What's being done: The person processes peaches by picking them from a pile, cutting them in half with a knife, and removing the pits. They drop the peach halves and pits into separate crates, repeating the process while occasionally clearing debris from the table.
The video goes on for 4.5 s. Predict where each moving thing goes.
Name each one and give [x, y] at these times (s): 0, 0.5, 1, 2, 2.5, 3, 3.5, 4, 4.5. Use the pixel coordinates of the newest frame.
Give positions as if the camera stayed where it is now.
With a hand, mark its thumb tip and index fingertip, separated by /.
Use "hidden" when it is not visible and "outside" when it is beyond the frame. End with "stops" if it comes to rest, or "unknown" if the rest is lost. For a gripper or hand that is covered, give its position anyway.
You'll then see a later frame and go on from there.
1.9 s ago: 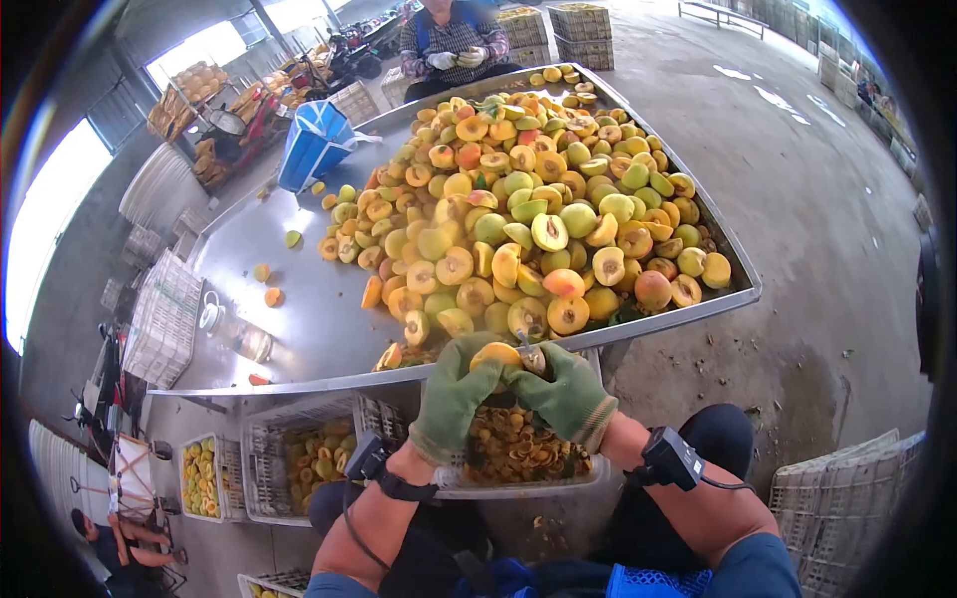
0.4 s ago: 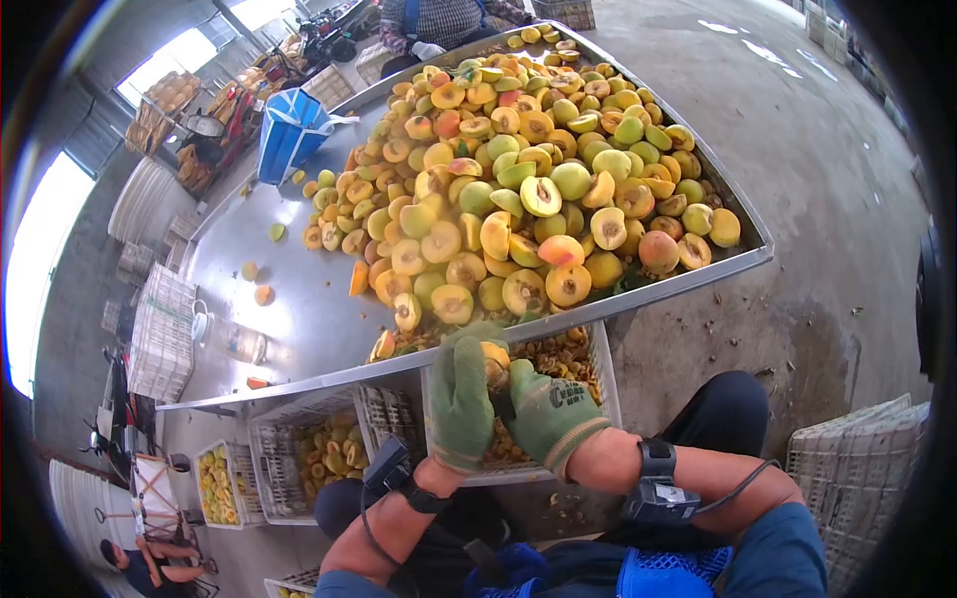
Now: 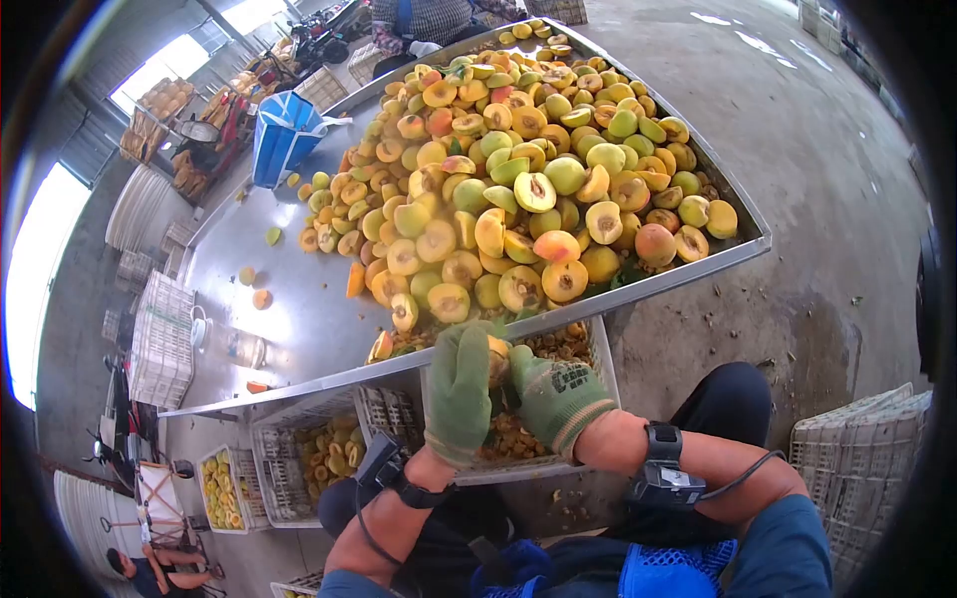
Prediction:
small pitting knife: hidden hidden hidden hidden hidden [509, 383] [525, 391] [518, 416] [517, 428]
yellow peach half: [495, 357] [492, 361] [492, 355] [496, 347] [495, 351] [503, 356] [511, 368] [501, 390] [507, 407]
left hand: [473, 338]/[488, 333] [474, 341]/[489, 333] [466, 340]/[484, 331] [472, 336]/[481, 317] [467, 341]/[482, 324] [485, 355]/[492, 334] [493, 359]/[506, 340] [493, 382]/[508, 365] [483, 389]/[514, 377]
right hand: [517, 385]/[517, 372] [518, 380]/[520, 364] [513, 386]/[518, 368] [512, 384]/[520, 359] [496, 399]/[509, 383] [499, 407]/[503, 405] [515, 421]/[526, 439] [513, 453]/[523, 465] [516, 469]/[515, 487]

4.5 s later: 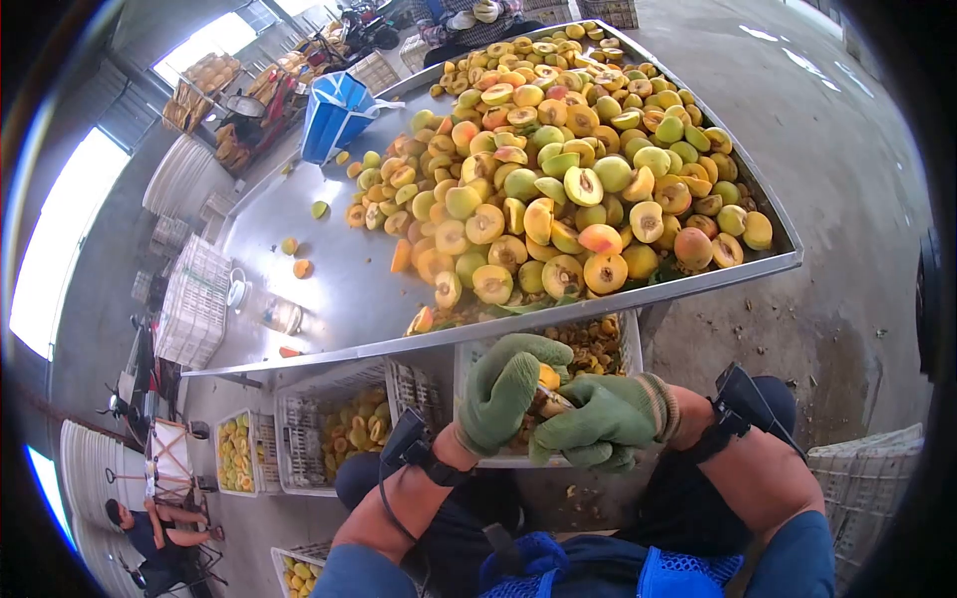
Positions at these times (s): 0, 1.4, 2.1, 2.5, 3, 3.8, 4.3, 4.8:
small pitting knife: [552, 401] [557, 419] [524, 443] [534, 392] [517, 321] [522, 338] [522, 350] [528, 364]
yellow peach half: [544, 380] [531, 398] hidden hidden hidden hidden hidden hidden
blushed yellow peach half: [422, 320] [422, 320] [422, 320] [429, 310] [482, 324] [514, 333] [518, 333] [519, 349]
left hand: [525, 358]/[553, 354] [474, 368]/[528, 344] [347, 402]/[330, 388] [439, 316]/[422, 302] [480, 315]/[488, 300] [495, 305]/[518, 310] [516, 334]/[516, 308] [504, 337]/[521, 326]
right hand: [547, 439]/[543, 459] [555, 442]/[547, 482] [503, 458]/[510, 488] [517, 410]/[530, 422] [505, 344]/[501, 319] [516, 360]/[535, 350] [514, 369]/[522, 361] [529, 387]/[543, 413]

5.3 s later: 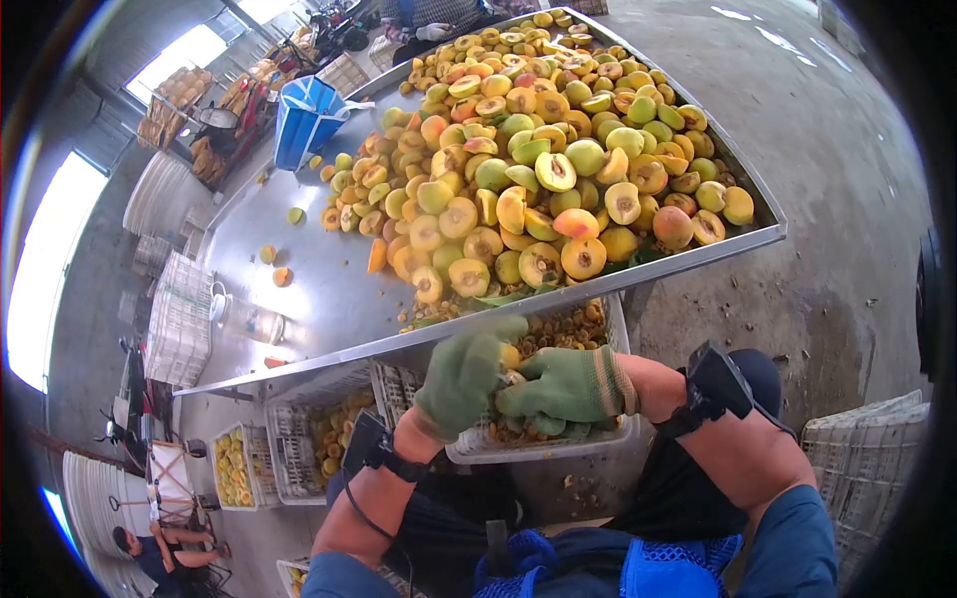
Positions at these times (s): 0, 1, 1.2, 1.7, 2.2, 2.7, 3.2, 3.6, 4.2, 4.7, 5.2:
small pitting knife: [511, 378] [513, 439] [527, 417] [497, 445] [540, 331] [510, 327] hidden hidden hidden [544, 402] [526, 423]
blushed yellow peach half: [507, 357] [489, 447] [434, 416] hidden hidden hidden hidden hidden hidden hidden hidden
yellow peach half: [428, 284] [428, 284] [428, 284] [428, 284] [430, 277] [485, 320] [506, 327] [502, 329] [518, 343] [488, 348] hidden
left hand: [493, 341]/[513, 330] [454, 401]/[497, 360] [395, 366]/[463, 340] [350, 382]/[348, 376] [443, 279]/[429, 269] [491, 318]/[493, 285] [486, 305]/[500, 298] [494, 328]/[495, 300] [499, 331]/[518, 314] [440, 323]/[487, 298] [381, 426]/[377, 424]
right hand: [501, 404]/[517, 421] [509, 450]/[529, 493] [520, 390]/[522, 456] [486, 459]/[500, 490] [523, 347]/[529, 363] [498, 344]/[510, 333] [498, 355]/[502, 344] [496, 366]/[507, 387] [503, 389]/[519, 414] [524, 378]/[544, 428] [520, 394]/[525, 467]

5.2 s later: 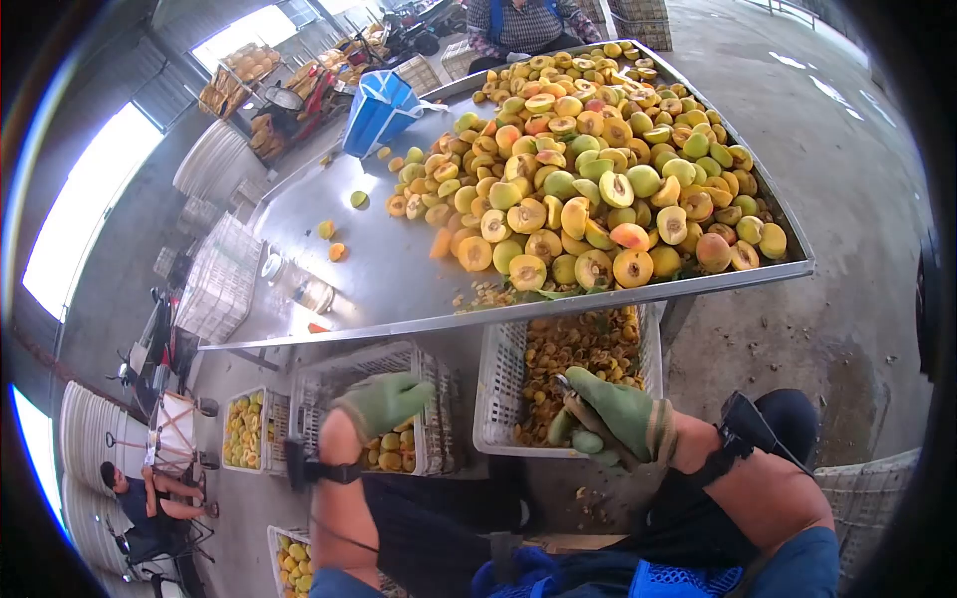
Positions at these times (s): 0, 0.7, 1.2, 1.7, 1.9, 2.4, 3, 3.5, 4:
small pitting knife: [573, 393] [594, 315] [577, 286] [559, 307] hidden hidden hidden [568, 299] [575, 309]
yellow peach half: [526, 272] [524, 267] [541, 283] [557, 293] [560, 292] [554, 299] [546, 292] [548, 299] [555, 306]
left hand: [426, 391]/[420, 392] [536, 266]/[520, 254] [531, 273]/[540, 252] [547, 269]/[558, 274] [553, 271]/[561, 272] [550, 280]/[554, 277] [532, 273]/[539, 265] [553, 300]/[546, 266] [546, 293]/[560, 276]
right hand: [572, 364]/[564, 438] [580, 321]/[584, 346] [564, 286]/[563, 320] [550, 317]/[564, 317] [556, 315]/[569, 314] [558, 325]/[568, 318] [546, 312]/[553, 341] [563, 316]/[570, 346] [568, 324]/[581, 360]

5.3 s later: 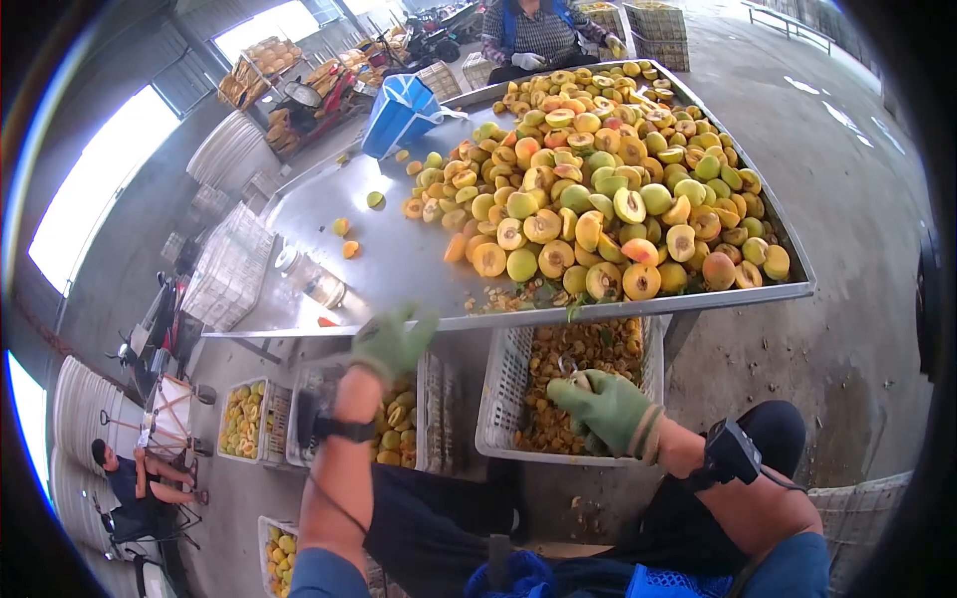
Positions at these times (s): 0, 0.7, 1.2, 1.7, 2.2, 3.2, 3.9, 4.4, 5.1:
small pitting knife: [576, 377] [576, 297] [558, 306] hidden hidden hidden [545, 429] [560, 356] [576, 281]
yellow-orange peach half: [489, 260] [508, 268] [543, 298] [552, 303] [551, 305] [532, 322] hidden hidden hidden
orange peach half: [455, 248] [455, 248] [455, 248] [455, 248] [455, 248] [455, 248] [455, 248] [454, 241] [544, 310]
left hand: [431, 321]/[415, 308] [514, 254]/[517, 255] [544, 290]/[547, 275] [553, 281]/[557, 278] [546, 279]/[552, 279] [501, 288]/[541, 286] [424, 300]/[413, 306] [470, 242]/[454, 237] [529, 282]/[551, 294]
right hand: [556, 381]/[564, 406] [561, 303]/[556, 323] [542, 314]/[539, 329] [551, 326]/[553, 326] [538, 331]/[540, 346] [574, 327]/[592, 368] [545, 410]/[549, 464] [556, 354]/[562, 394] [561, 289]/[573, 299]

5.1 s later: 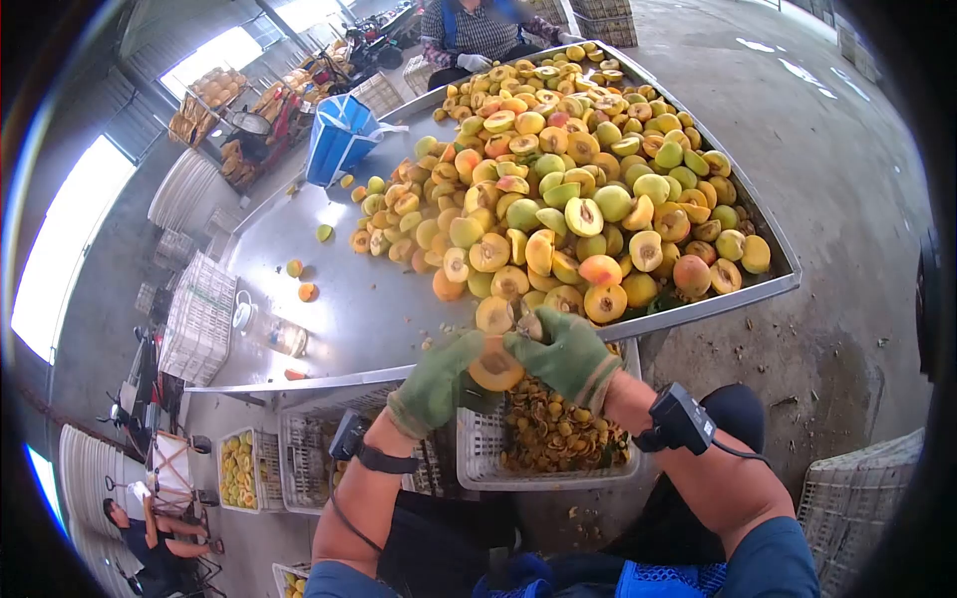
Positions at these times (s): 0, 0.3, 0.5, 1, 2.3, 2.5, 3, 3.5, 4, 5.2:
small pitting knife: [528, 324] [534, 342] [514, 407] [525, 411] [518, 454] [520, 454] [526, 489] [531, 414] [537, 349] hidden
orange peach half: [495, 363] [484, 371] [487, 393] [523, 401] [521, 432] [488, 422] [395, 460] hidden hidden hidden
orange peach half: [449, 284] [449, 284] [449, 284] [449, 284] [449, 284] [449, 284] [449, 284] [449, 284] [446, 313] [508, 357]
left hand: [473, 338]/[501, 343] [466, 357]/[490, 348] [456, 367]/[491, 356] [512, 393]/[521, 374] [495, 428]/[515, 384] [444, 400]/[492, 369] [405, 455]/[415, 431] [448, 298]/[419, 271] [437, 308]/[456, 307] [506, 345]/[513, 337]
right hand: [511, 338]/[527, 343] [509, 361]/[531, 364] [501, 425]/[520, 416] [516, 433]/[523, 425] [514, 470]/[538, 499] [523, 453]/[548, 500] [513, 463]/[524, 527] [509, 431]/[530, 446] [526, 365]/[537, 371] [512, 395]/[529, 381]

